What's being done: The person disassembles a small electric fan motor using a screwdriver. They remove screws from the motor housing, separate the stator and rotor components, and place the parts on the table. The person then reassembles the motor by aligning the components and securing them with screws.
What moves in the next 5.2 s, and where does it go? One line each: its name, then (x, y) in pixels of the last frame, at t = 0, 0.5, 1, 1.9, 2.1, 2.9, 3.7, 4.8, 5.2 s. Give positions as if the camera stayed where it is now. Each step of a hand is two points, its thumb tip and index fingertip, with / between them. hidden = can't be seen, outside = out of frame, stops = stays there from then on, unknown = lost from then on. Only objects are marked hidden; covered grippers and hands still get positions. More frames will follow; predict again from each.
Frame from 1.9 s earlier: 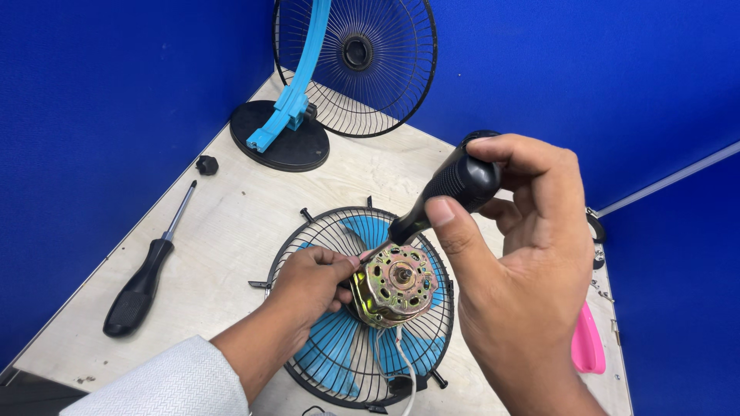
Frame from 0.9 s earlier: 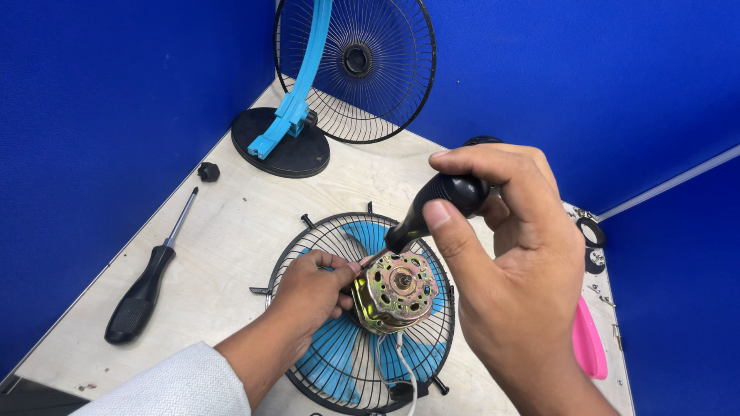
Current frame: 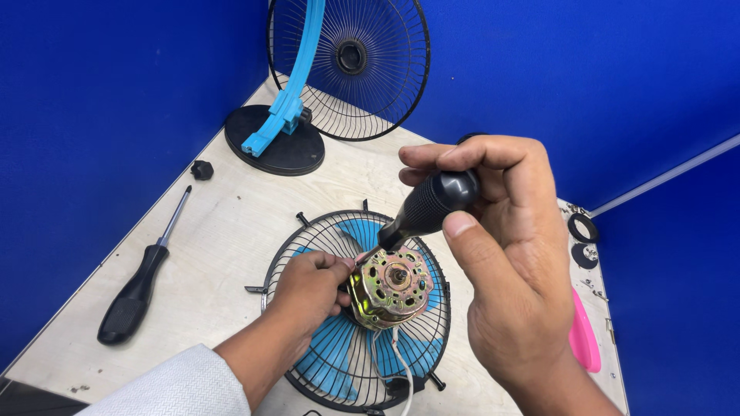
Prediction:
black-handled screwdriver: (420, 213) (424, 208) (422, 208) (509, 208) (502, 214) (452, 247) (430, 250) (455, 275) (473, 291)
left hand: (350, 262)/(354, 273) (349, 260)/(359, 273) (350, 260)/(359, 276) (352, 260)/(349, 283) (351, 261)/(350, 280) (456, 250)/(436, 210) (392, 235)/(387, 224) (427, 297)/(412, 233) (398, 351)/(417, 259)
right hand: (455, 220)/(454, 159) (453, 220)/(450, 156) (455, 225)/(454, 163) (534, 174)/(539, 101) (515, 183)/(511, 122) (444, 264)/(457, 214) (514, 305)/(509, 304) (449, 287)/(454, 291) (459, 299)/(464, 312)

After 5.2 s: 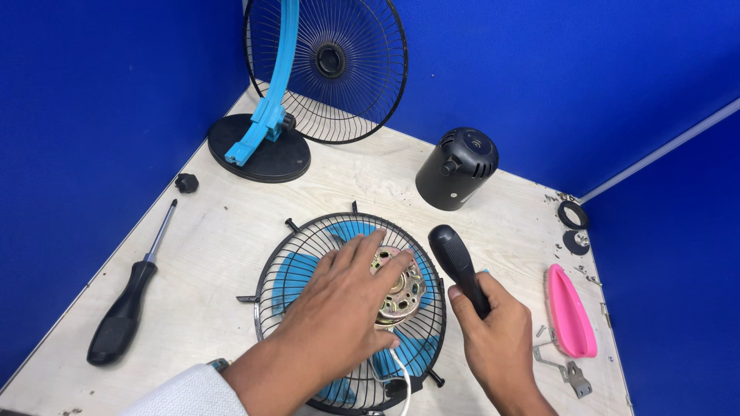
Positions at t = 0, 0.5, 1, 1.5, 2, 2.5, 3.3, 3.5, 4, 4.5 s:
black-handled screwdriver: (466, 281) (469, 290) (468, 301) (476, 317) (480, 323) (475, 321) (473, 326) stops
perforated metal motor end cover: (394, 287) (398, 262) (302, 194) (235, 231) (215, 243) stops
stator with red coils and wires: hidden hidden (381, 287) (381, 287) (381, 287) (388, 297) (368, 254) (361, 230) (359, 223) (358, 224)
fan grille with blue blades and rotor: (350, 311) (350, 311) (350, 311) (350, 311) (350, 311) (348, 315) (341, 288) (337, 265) (336, 258) (337, 259)
small yellow star and black plastic shaft fitting: hidden hidden (387, 279) (387, 279) (387, 279) (391, 292) (369, 245) (360, 220) (357, 211) (361, 211)
left hand: (396, 344)/(409, 253) (412, 315)/(400, 226) (313, 202)/(300, 187) (259, 246)/(219, 210) (336, 264)/(319, 216) (397, 348)/(398, 265) (374, 284)/(380, 236) (369, 254)/(371, 215) (369, 249)/(356, 192) (364, 231)/(352, 198)
right hand: (453, 290)/(458, 302) (454, 299)/(459, 309) (452, 308)/(457, 323) (462, 327)/(467, 336) (469, 332)/(475, 335) (464, 329)/(482, 324) (460, 331)/(480, 331) stops

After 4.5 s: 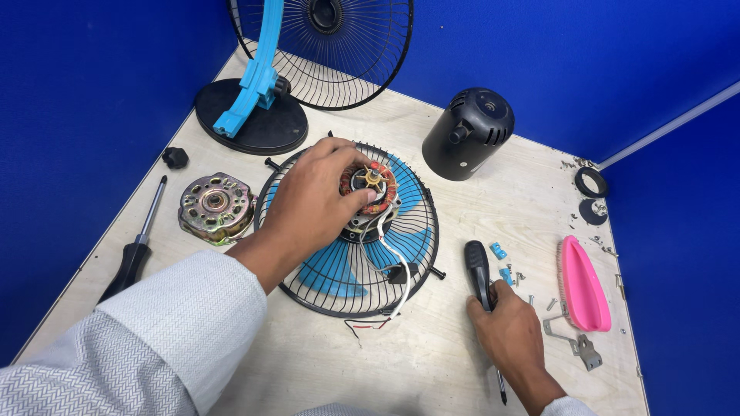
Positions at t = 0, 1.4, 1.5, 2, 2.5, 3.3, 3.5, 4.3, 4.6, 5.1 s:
black-handled screwdriver: (486, 298) (477, 298) (478, 298) (480, 299) (481, 301) hidden hidden (420, 267) stops
small yellow star and black plastic shaft fitting: (371, 179) (366, 181) (365, 181) (369, 177) (358, 165) (301, 198) (312, 209) (327, 209) (325, 207) (335, 178)
left hand: (375, 199)/(362, 164) (368, 196)/(361, 166) (369, 196)/(364, 168) (373, 188)/(362, 167) (368, 171)/(365, 168) (300, 192)/(305, 198) (309, 198)/(318, 208) (318, 202)/(326, 213) (317, 197)/(325, 207) (325, 171)/(333, 179)
right hand: (471, 301)/(491, 301) (465, 298)/(485, 308) (466, 300)/(485, 311) (467, 301)/(486, 312) (467, 301)/(486, 314) (425, 248)/(436, 223) (389, 208)/(399, 182) (363, 196)/(376, 176) stops

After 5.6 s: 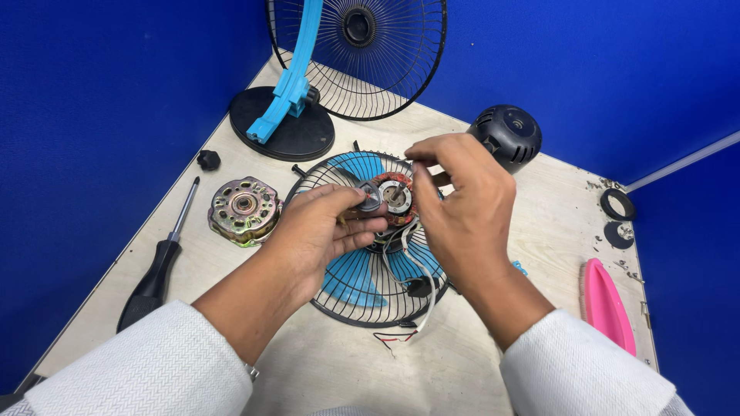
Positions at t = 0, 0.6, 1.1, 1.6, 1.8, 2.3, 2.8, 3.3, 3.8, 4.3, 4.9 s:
small yellow star and black plastic shaft fitting: (365, 199) (392, 230) (398, 260) (409, 265) (413, 269) (443, 283) (558, 282) (556, 266) (542, 266) stops
left hand: (359, 192)/(370, 201) (376, 223)/(384, 225) (379, 249)/(398, 248) (395, 254)/(403, 254) (405, 261)/(405, 259) (430, 264)/(424, 278) (394, 238)/(400, 250) (371, 225)/(369, 214) (397, 237)/(374, 155) (400, 240)/(385, 169) (398, 243)/(384, 172)
right hand: (413, 167)/(409, 156) (405, 231)/(401, 207) (408, 255)/(410, 242) (420, 251)/(413, 245) (422, 256)/(412, 250) (444, 267)/(437, 266) (563, 280)/(557, 278) (562, 263)/(570, 261) (555, 263)/(566, 260) (517, 250)/(525, 234) (479, 251)/(487, 230)

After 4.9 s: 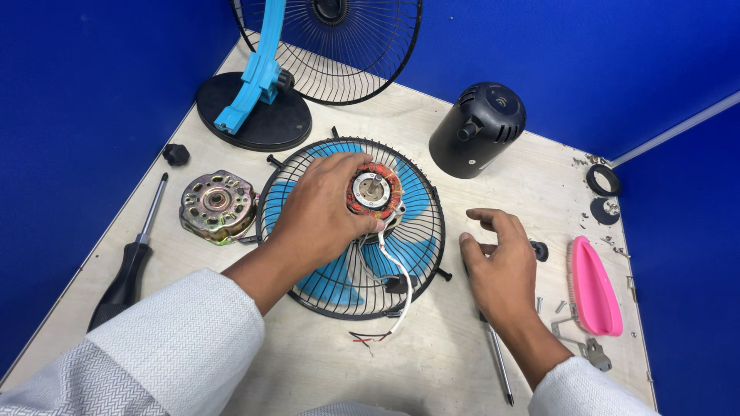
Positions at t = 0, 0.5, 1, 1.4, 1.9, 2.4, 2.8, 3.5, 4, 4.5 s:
stator with red coils and wires: (373, 194) (370, 195) (362, 191) (358, 188) (356, 187) (385, 154) (451, 157) (487, 183) (486, 184) (310, 237)
left hand: (382, 230)/(366, 159) (378, 238)/(348, 149) (369, 233)/(334, 160) (364, 231)/(336, 167) (366, 236)/(333, 165) (367, 245)/(332, 160) (358, 222)/(341, 171) (375, 205)/(366, 168) (371, 199)/(361, 158) (300, 190)/(327, 218)
right hand: (464, 235)/(470, 214) (437, 233)/(446, 206) (349, 225)/(393, 160) (338, 218)/(383, 162) (347, 211)/(378, 160) (381, 172)/(417, 122) (482, 151)/(458, 146) (531, 176)/(457, 174) (530, 171)/(477, 164) (297, 281)/(322, 181)

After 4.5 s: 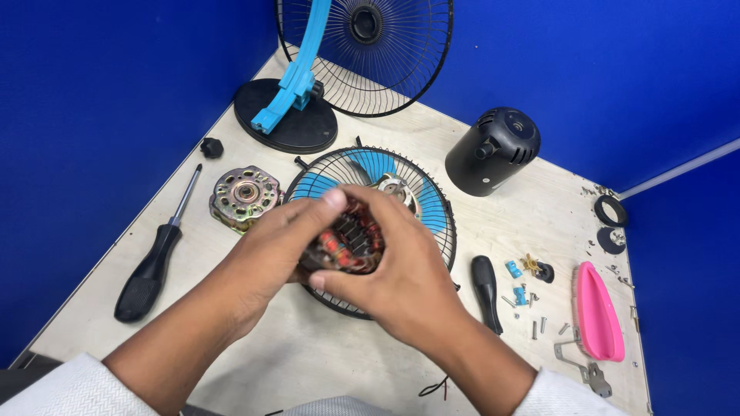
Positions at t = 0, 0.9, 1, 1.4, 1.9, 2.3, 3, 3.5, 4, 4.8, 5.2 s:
stator with red coils and wires: (345, 240) (237, 296) (236, 291) (231, 289) (218, 285) (218, 285) (218, 285) (218, 285) (218, 285) (218, 285) hidden
fan grille with blue blades and rotor: (370, 225) (370, 225) (370, 225) (370, 225) (370, 225) (361, 230) (370, 223) (391, 220) (409, 208) (411, 132) (391, 205)
left hand: (328, 196)/(349, 224) (250, 262)/(246, 242) (248, 259)/(244, 234) (227, 266)/(235, 232) (353, 240)/(332, 187) (384, 255)/(365, 184) (407, 222)/(384, 184) (393, 191)/(379, 166) (390, 177)/(387, 159) (347, 105)/(351, 87) (392, 185)/(389, 145)
right hand: (319, 283)/(349, 189) (351, 298)/(351, 254) (359, 301)/(360, 259) (391, 306)/(392, 270) (418, 302)/(420, 270) (418, 308)/(424, 250) (428, 305)/(445, 243) (477, 271)/(503, 247) (477, 241)/(443, 245) (436, 271)/(416, 257) (415, 310)/(409, 294)

